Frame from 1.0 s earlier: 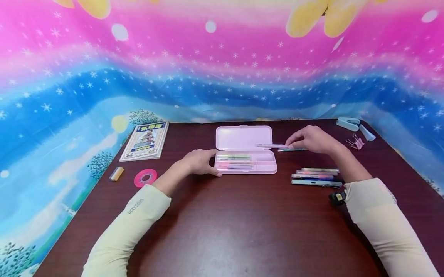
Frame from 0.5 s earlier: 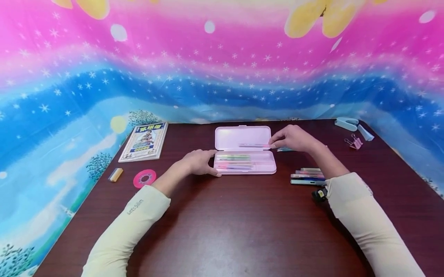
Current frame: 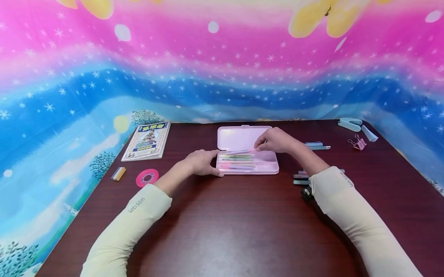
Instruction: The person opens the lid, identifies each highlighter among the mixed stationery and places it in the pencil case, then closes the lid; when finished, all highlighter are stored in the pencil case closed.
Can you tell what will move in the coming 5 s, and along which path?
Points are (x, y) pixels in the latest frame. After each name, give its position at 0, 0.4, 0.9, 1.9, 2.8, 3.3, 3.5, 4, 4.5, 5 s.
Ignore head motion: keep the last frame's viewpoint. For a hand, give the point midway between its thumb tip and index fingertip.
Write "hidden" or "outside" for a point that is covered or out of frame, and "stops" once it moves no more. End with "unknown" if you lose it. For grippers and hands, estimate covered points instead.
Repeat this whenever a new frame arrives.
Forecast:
yellow highlighter: (323, 170) (323, 170) (323, 170) (323, 170) (321, 169) (299, 151) (288, 148) (256, 145) (239, 155) (235, 158)
right hand: (252, 149) (247, 151) (248, 153) (324, 158) (333, 169) (311, 153) (299, 149) (268, 146) (251, 153) (247, 156)

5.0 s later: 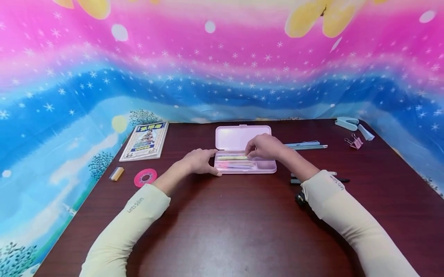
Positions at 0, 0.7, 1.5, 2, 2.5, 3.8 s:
peach highlighter: (315, 171) (315, 171) (315, 172) (307, 163) (285, 151) (233, 161)
right hand: (244, 156) (287, 150) (327, 172) (318, 164) (293, 153) (242, 160)

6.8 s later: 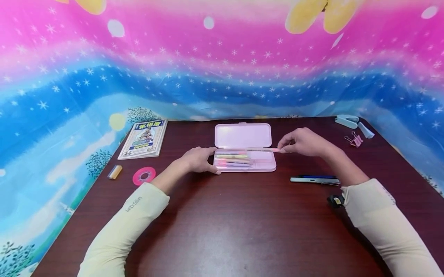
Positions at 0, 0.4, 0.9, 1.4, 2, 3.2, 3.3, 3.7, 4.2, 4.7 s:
pink plastic pencil case: (244, 148) (244, 148) (244, 148) (244, 148) (244, 148) (244, 150) (245, 151) (245, 155) stops
orange-pink highlighter: (263, 149) (243, 158) (233, 161) (232, 161) (232, 161) (232, 161) (232, 161) (232, 161) hidden hidden
right hand: (276, 151) (256, 159) (245, 163) (247, 164) (270, 142) (272, 127) (271, 129) (268, 139) (265, 150) (263, 154)

